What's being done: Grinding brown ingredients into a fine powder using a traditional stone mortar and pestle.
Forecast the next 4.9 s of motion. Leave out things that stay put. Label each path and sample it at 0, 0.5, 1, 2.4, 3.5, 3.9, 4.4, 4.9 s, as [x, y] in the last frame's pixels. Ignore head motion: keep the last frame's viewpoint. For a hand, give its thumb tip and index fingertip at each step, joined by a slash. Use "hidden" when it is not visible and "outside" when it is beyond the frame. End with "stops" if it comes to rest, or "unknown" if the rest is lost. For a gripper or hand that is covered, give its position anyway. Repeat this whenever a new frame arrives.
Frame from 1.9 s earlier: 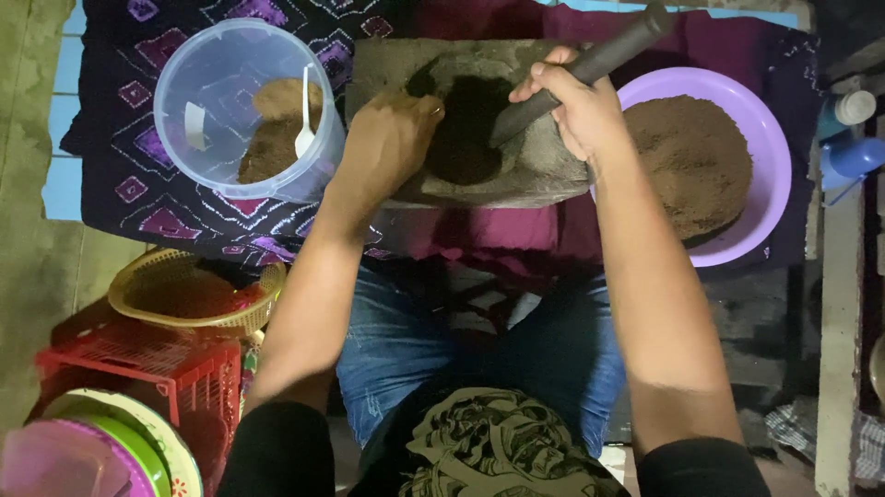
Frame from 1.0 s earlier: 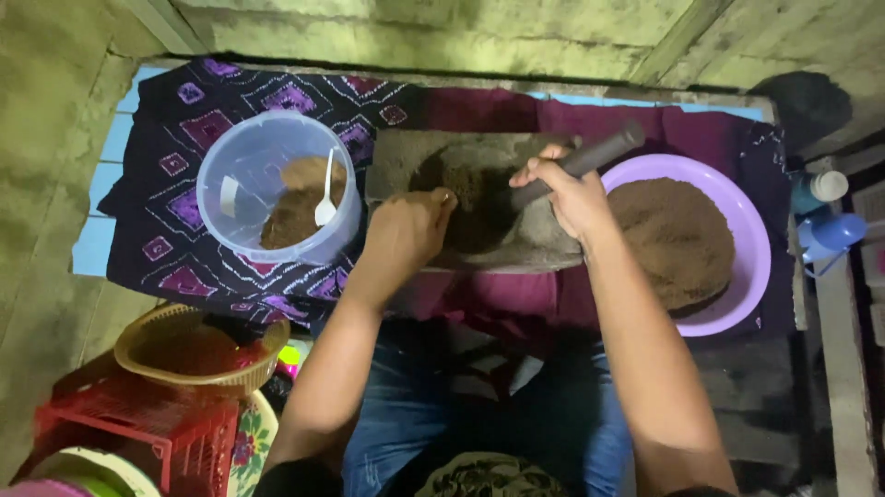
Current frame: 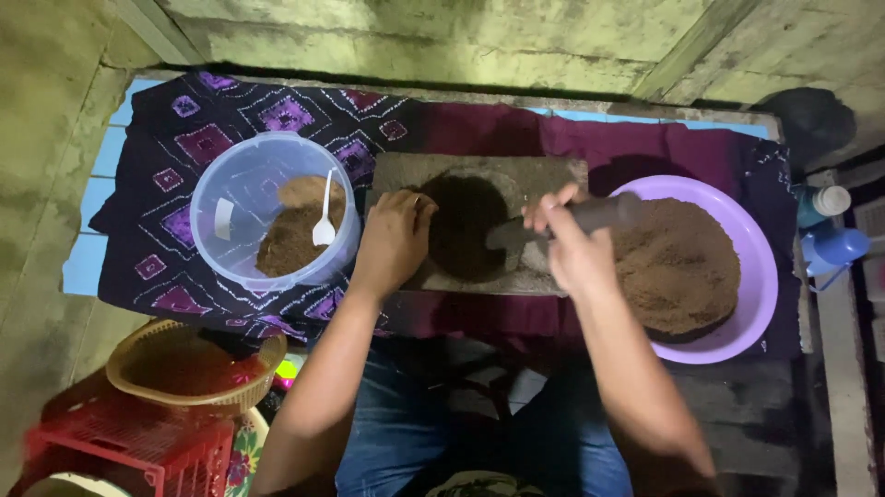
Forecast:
dark stone pestle: [564, 221] [528, 261] [548, 256] [552, 253] [534, 248] [520, 215] [531, 237] [544, 251]
left hand: [432, 205]/[435, 210] [424, 199]/[431, 204] [414, 195]/[423, 201] [411, 195]/[420, 202] [408, 196]/[423, 200] [397, 191]/[408, 206] [404, 195]/[411, 209] [420, 199]/[421, 214]
right hand: [547, 204]/[553, 210] [486, 243]/[499, 268] [518, 224]/[520, 248] [512, 226]/[520, 251] [502, 228]/[512, 254] [487, 189]/[495, 211] [495, 211]/[504, 237] [519, 219]/[530, 244]

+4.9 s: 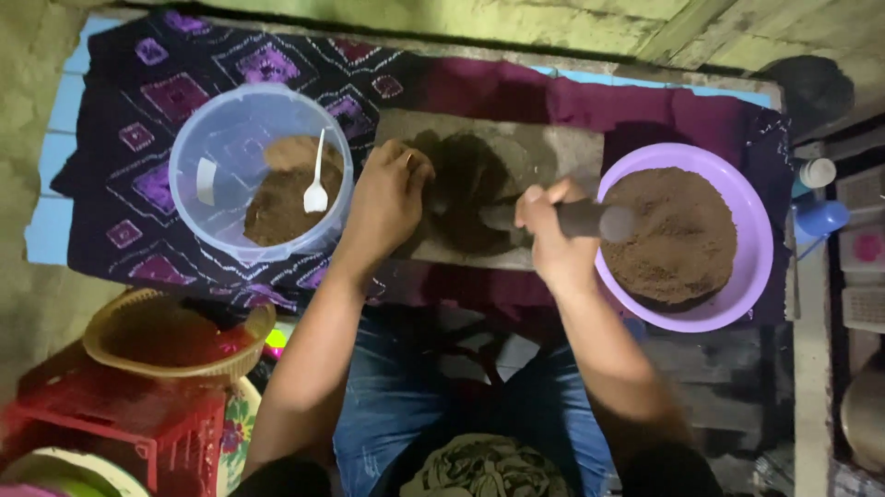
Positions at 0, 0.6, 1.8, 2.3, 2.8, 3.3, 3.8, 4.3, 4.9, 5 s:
dark stone pestle: [559, 220] [565, 203] [551, 250] [541, 200] [542, 225] [561, 222] [583, 220] [595, 243] [543, 233] [549, 240]
right hand: [534, 186]/[545, 213] [527, 182]/[541, 213] [520, 227]/[521, 252] [512, 181]/[519, 210] [508, 202]/[518, 232] [533, 203]/[542, 213] [560, 189]/[563, 209] [573, 213]/[580, 231] [519, 211]/[523, 230] [529, 213]/[533, 229]

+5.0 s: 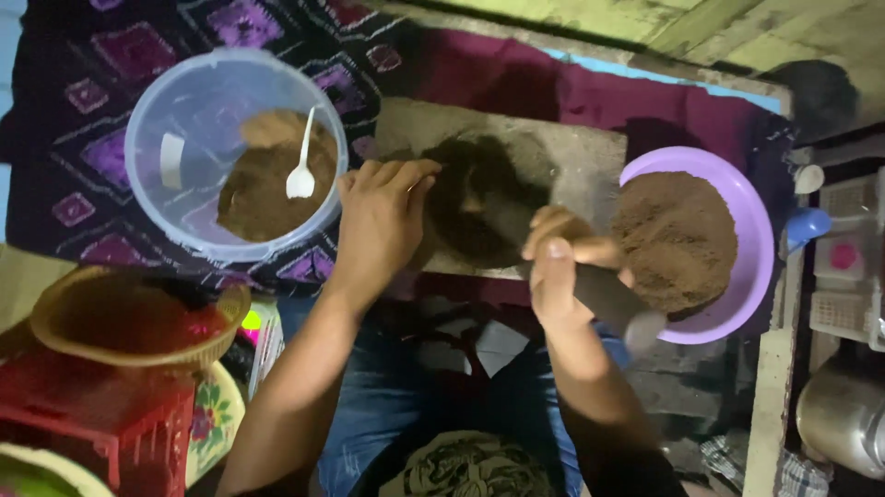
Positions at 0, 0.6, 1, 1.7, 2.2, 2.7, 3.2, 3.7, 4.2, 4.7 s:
dark stone pestle: [574, 272] [587, 288] [585, 246] [587, 261] [600, 257] [594, 243] [594, 237] [566, 249] [581, 267] [588, 265]
left hand: [430, 179]/[437, 174] [428, 180]/[438, 173] [428, 178]/[438, 173] [431, 179]/[437, 174] [431, 179]/[438, 175] [431, 178]/[439, 174] [433, 178]/[440, 174] [472, 172]/[479, 180] [459, 190]/[461, 187] [447, 195]/[449, 197]
right hand: [553, 239]/[557, 259] [567, 266]/[573, 294] [546, 210]/[551, 234] [567, 238]/[578, 256] [560, 209]/[577, 216] [545, 202]/[556, 236] [546, 199]/[558, 230] [526, 215]/[541, 248] [546, 232]/[554, 268] [559, 229]/[564, 266]

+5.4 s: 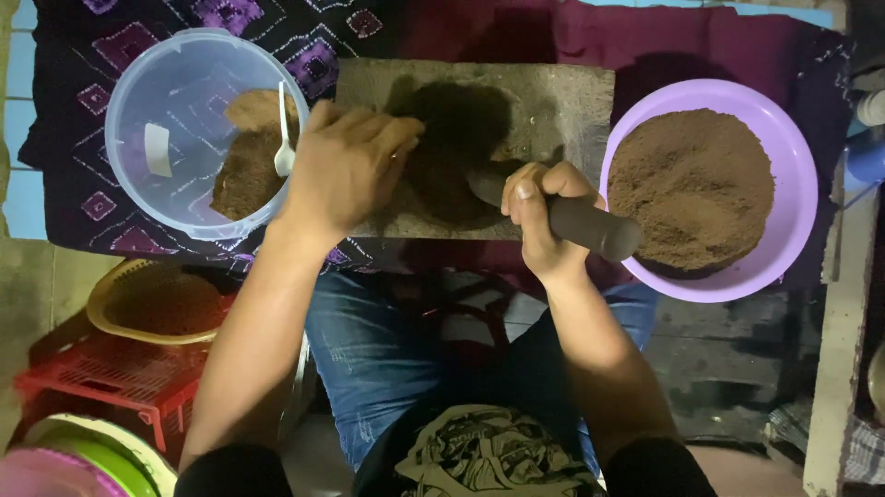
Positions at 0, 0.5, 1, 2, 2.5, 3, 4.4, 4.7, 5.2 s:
dark stone pestle: [556, 211] [562, 215] [554, 212] [548, 211] [568, 166] [561, 82] [583, 87] [585, 84] [592, 85]
left hand: [413, 130]/[412, 137] [407, 179]/[415, 166] [428, 106]/[412, 116] [416, 130]/[427, 129] [420, 135]/[418, 142] [431, 151]/[436, 154] [443, 150]/[430, 159] [444, 148]/[438, 163] [429, 121]/[417, 140]
right hand: [521, 178]/[534, 214] [524, 182]/[539, 212] [524, 180]/[538, 209] [524, 174]/[537, 207] [554, 129]/[568, 157] [523, 45]/[543, 84] [541, 51]/[552, 94] [543, 48]/[555, 89] [554, 51]/[561, 84]

